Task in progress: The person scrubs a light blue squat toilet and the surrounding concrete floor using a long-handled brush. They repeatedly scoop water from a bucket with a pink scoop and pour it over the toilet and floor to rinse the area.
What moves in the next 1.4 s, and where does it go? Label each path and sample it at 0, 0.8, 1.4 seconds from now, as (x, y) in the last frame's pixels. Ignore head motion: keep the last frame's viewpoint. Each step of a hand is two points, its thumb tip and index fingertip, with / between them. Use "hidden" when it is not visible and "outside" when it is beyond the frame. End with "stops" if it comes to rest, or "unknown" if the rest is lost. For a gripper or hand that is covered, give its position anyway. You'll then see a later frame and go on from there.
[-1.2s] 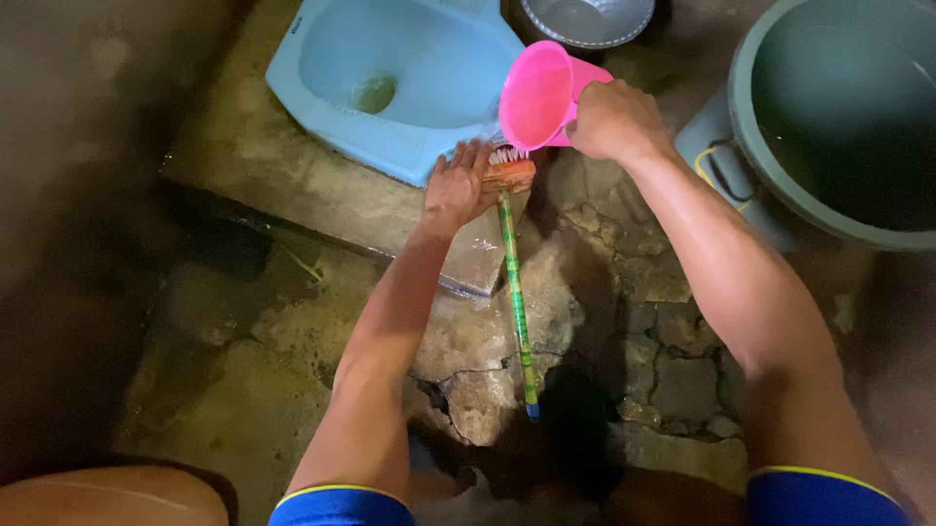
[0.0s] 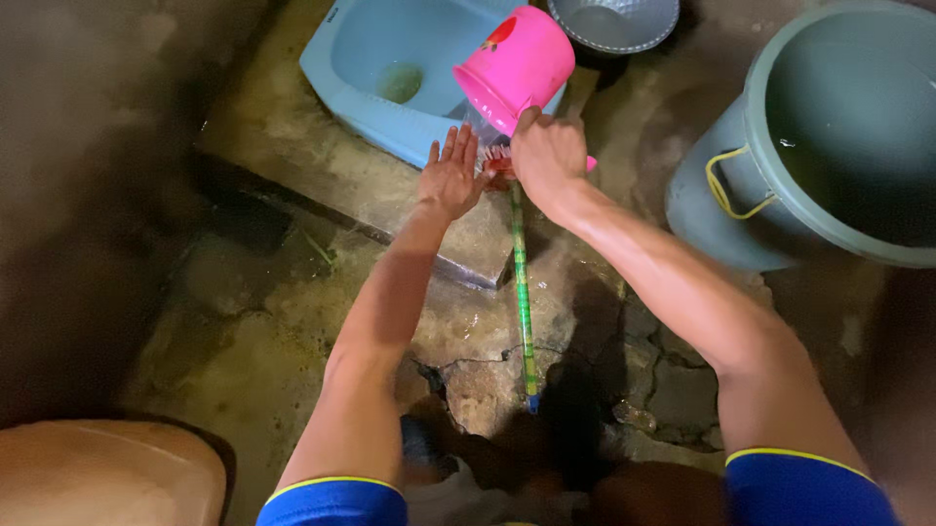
pink plastic water scoop: (516, 67) (603, 55) (816, 90)
left hand: (491, 170)/(470, 133) (532, 157)/(511, 106) (563, 167)/(546, 117)
right hand: (532, 138)/(540, 118) (619, 142)/(626, 126) (802, 138)/(823, 135)

